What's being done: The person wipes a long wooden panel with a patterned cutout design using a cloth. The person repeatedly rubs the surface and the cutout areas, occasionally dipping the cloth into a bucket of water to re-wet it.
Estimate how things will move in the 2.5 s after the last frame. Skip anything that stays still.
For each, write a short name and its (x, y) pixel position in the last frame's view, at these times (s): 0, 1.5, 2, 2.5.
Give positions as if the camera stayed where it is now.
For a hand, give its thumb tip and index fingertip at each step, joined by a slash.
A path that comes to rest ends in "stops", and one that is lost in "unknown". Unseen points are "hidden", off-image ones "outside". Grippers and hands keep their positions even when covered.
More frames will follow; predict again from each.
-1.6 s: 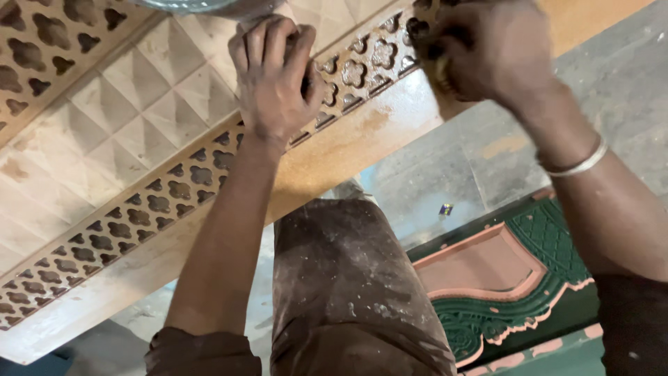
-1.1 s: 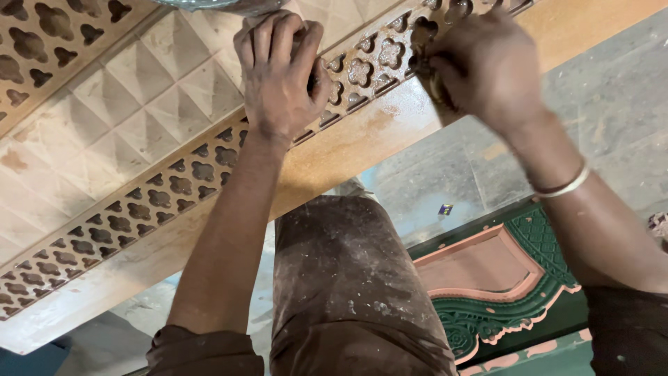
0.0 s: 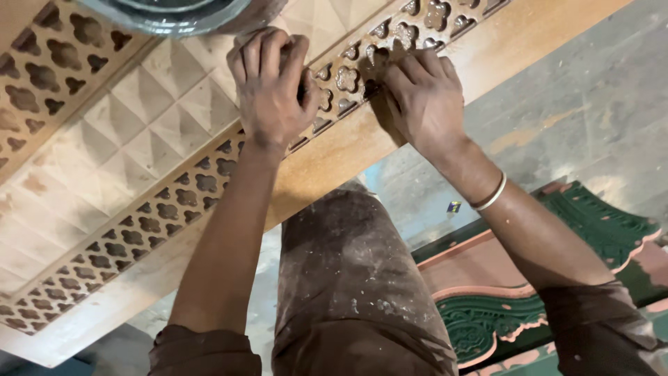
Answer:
brown-stained patterned cloth wad: (390, 79) (453, 26) (294, 166) (494, 39)
left hand: (303, 76)/(298, 40) (292, 58)/(289, 25) (293, 63)/(291, 33) (293, 82)/(292, 44)
right hand: (386, 80)/(390, 70) (476, 35)/(472, 32) (311, 204)/(296, 183) (484, 49)/(487, 15)

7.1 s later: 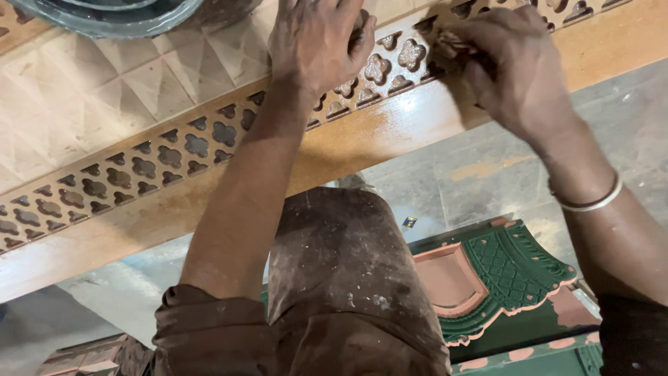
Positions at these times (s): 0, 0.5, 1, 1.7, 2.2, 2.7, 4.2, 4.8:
brown-stained patterned cloth wad: (455, 48) (408, 96) (443, 84) (365, 89) (380, 93) (471, 69) (502, 32) (431, 85)
right hand: (476, 66)/(462, 38) (404, 88)/(413, 77) (435, 83)/(435, 72) (362, 101)/(376, 70) (371, 118)/(368, 98) (464, 76)/(464, 65) (522, 44)/(525, 22) (432, 96)/(430, 72)

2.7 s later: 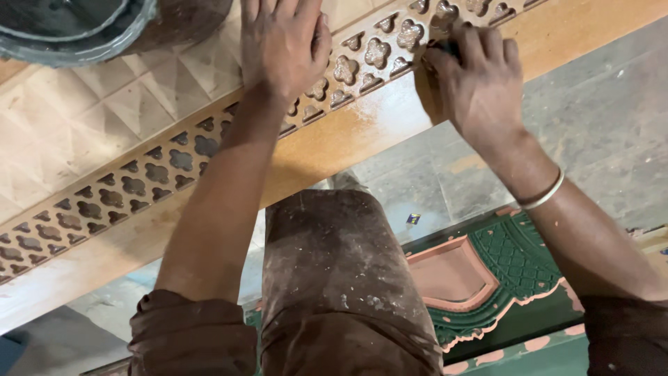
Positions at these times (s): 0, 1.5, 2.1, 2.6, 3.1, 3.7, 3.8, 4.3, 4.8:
brown-stained patterned cloth wad: (443, 56) (469, 16) (404, 77) (411, 83) (400, 123) (365, 112) (360, 123) (377, 105) (410, 88)
right hand: (437, 65)/(435, 54) (490, 26)/(490, 4) (407, 88)/(401, 64) (414, 80)/(408, 65) (407, 97)/(401, 67) (358, 137)/(387, 84) (367, 143)/(365, 100) (372, 119)/(385, 81) (406, 104)/(427, 69)

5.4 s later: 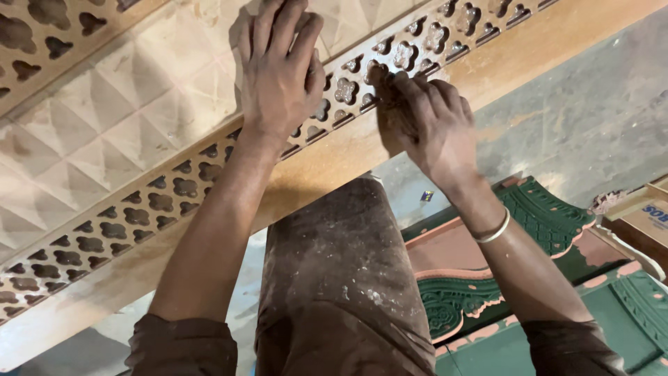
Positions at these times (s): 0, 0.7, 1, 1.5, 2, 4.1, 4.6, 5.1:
brown-stained patterned cloth wad: (397, 107) (404, 80) (405, 79) (446, 88) (353, 103) (358, 97) (412, 104) (339, 107)
left hand: (309, 57)/(314, 22) (318, 58)/(318, 22) (318, 54)/(318, 18) (317, 47)/(309, 36) (307, 32)/(295, 39) (301, 51)/(301, 21) (303, 52)/(297, 35) unknown
right hand: (400, 132)/(407, 77) (397, 102)/(401, 75) (399, 99)/(406, 76) (451, 97)/(452, 69) (339, 116)/(340, 95) (357, 104)/(376, 60) (408, 84)/(411, 60) (361, 112)/(354, 86)

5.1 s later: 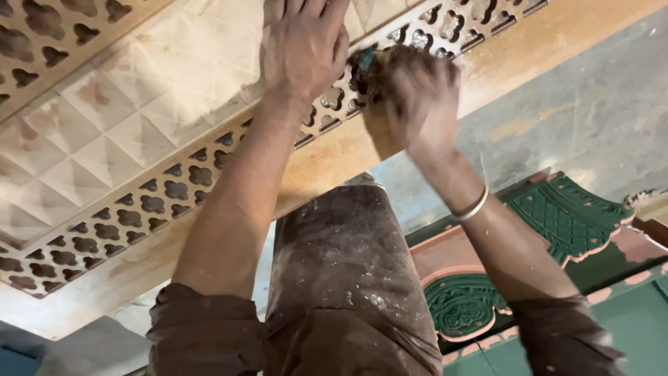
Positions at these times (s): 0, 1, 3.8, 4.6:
brown-stained patterned cloth wad: (380, 75) (411, 50) (346, 96) (365, 89)
right hand: (402, 81)/(397, 52) (417, 68)/(420, 36) (353, 96)/(347, 69) (360, 93)/(363, 63)

